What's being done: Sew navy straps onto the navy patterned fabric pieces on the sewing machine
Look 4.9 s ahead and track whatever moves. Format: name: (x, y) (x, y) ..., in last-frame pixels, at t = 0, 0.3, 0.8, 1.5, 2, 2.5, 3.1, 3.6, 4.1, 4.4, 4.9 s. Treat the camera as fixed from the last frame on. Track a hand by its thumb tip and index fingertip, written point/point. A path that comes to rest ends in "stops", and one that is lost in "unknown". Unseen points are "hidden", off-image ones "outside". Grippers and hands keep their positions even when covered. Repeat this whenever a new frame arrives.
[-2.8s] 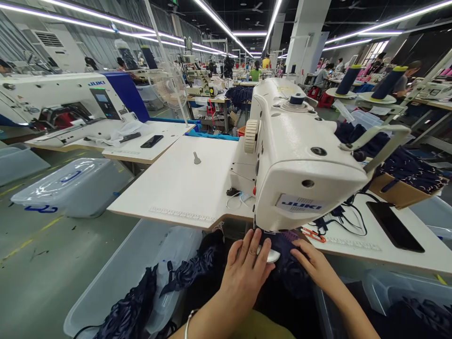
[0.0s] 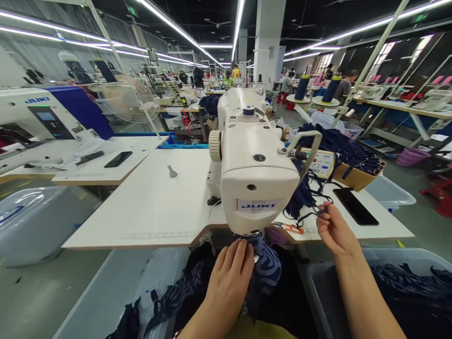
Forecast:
navy patterned fabric piece: (264, 268) (260, 276) (258, 264) (255, 259) (255, 257) (258, 257) (265, 262) (265, 260) (266, 259) (266, 259) (266, 264)
navy strap: (316, 211) (279, 228) (266, 233) (265, 237) (260, 240) (259, 240) hidden hidden hidden hidden hidden
left hand: (239, 265)/(251, 250) (249, 284)/(254, 262) (252, 275)/(261, 261) (249, 275)/(261, 257) (252, 271)/(262, 256) (252, 274)/(261, 254) (255, 267)/(260, 250) (259, 260)/(257, 244) (260, 261)/(257, 243) (260, 261)/(254, 242) (261, 262)/(257, 245)
right hand: (325, 206)/(316, 208) (275, 229)/(275, 230) (259, 233)/(268, 241) (259, 234)/(259, 237) (257, 236)/(256, 236) (256, 229)/(256, 231) (256, 228)/(251, 229) unknown

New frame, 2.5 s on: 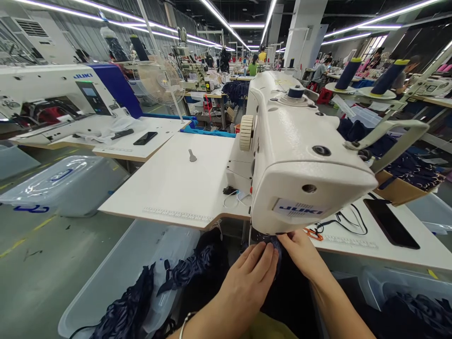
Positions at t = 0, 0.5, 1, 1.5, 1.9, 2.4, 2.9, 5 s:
navy patterned fabric piece: (274, 256) (282, 263) (281, 261) (282, 261) (282, 260) (282, 265) (282, 262) hidden
navy strap: (275, 238) hidden hidden hidden hidden hidden hidden (316, 243)
left hand: (267, 273)/(279, 254) (271, 266)/(277, 249) (275, 260)/(274, 242) (276, 261)/(274, 242) (276, 261)/(271, 240) (278, 262)/(274, 244) (280, 262)/(275, 242) unknown

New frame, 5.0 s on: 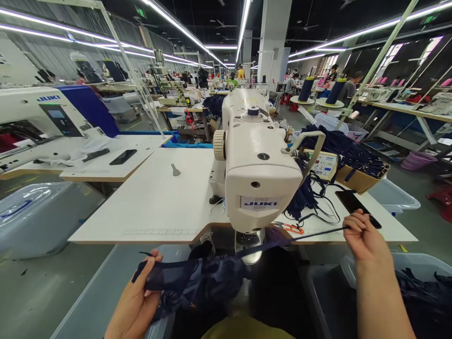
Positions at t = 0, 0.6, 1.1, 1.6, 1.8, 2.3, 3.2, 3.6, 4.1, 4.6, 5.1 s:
navy strap: (297, 238) (268, 268) (259, 269) (260, 271) (265, 276) (265, 274) (286, 284) (287, 288) (265, 255) (265, 257) (272, 262)
right hand: (357, 207)/(360, 212) (263, 273)/(259, 263) (263, 268)/(257, 274) (266, 274)/(263, 283) (266, 271)/(263, 277) (269, 271)/(264, 273) (268, 283)/(271, 287) (268, 283)/(268, 287) (261, 256)/(262, 264) (261, 270)/(260, 268) (267, 277)/(263, 276)

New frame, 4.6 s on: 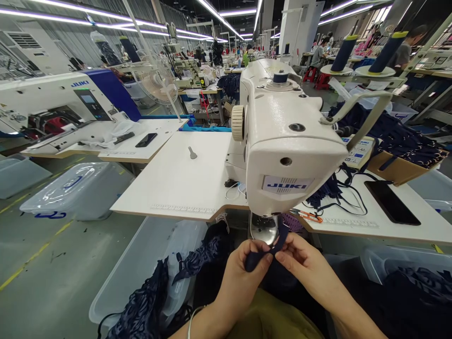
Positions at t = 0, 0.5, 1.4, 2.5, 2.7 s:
navy patterned fabric piece: (274, 273) (275, 278) (272, 255) (276, 235) (277, 234)
navy strap: (281, 239) (288, 245) (280, 222) hidden hidden
left hand: (271, 255)/(261, 263) (269, 261)/(259, 277) (257, 251)/(249, 231) (270, 242)/(271, 228) (271, 241)/(271, 226)
right hand: (277, 251)/(275, 249) (282, 258)/(279, 257) (274, 232)/(274, 233) unknown

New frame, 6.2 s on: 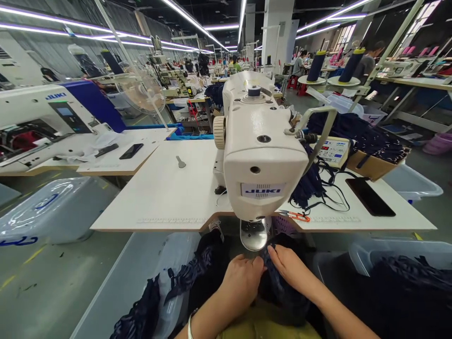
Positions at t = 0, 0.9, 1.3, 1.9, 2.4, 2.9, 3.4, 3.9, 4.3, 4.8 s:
navy patterned fabric piece: (281, 281) (263, 290) (263, 257) (267, 251) stops
left hand: (259, 265)/(260, 272) (263, 277)/(256, 269) (248, 249)/(262, 239) (248, 242)/(256, 229) (247, 242)/(256, 227) (249, 242)/(256, 227) (247, 241)/(254, 227) (261, 250)/(258, 229) (256, 253)/(261, 235) (255, 248)/(258, 231)
right hand: (268, 246)/(273, 262) (258, 267)/(253, 270) (260, 227)/(265, 231) (262, 215)/(262, 219) (262, 214)/(260, 218) (262, 216)/(257, 215) (261, 216)/(257, 218) (263, 215)/(262, 217) stops

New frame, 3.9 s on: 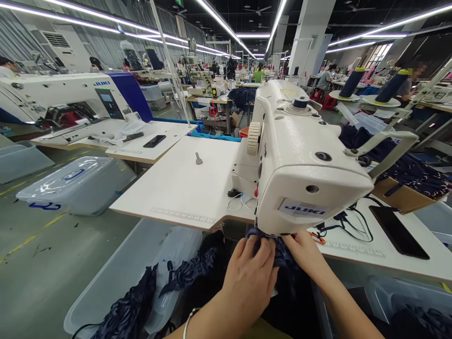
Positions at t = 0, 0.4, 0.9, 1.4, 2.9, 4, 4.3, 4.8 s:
navy patterned fabric piece: (284, 266) (278, 265) (281, 266) (281, 264) (308, 311) (274, 266) (268, 269) (273, 263)
left hand: (276, 265)/(274, 242) (270, 267)/(276, 249) (269, 261)/(274, 244) (267, 261)/(272, 244) (296, 287)/(293, 287) (272, 263)/(281, 257) (266, 262)/(275, 256) (272, 266)/(281, 258)
right hand: (280, 228)/(277, 230) (281, 232)/(280, 232) (279, 230)/(278, 233) (279, 230)/(276, 231) (312, 276)/(303, 275) (288, 235)/(289, 236) (283, 237)/(288, 242) (281, 237)/(283, 238)

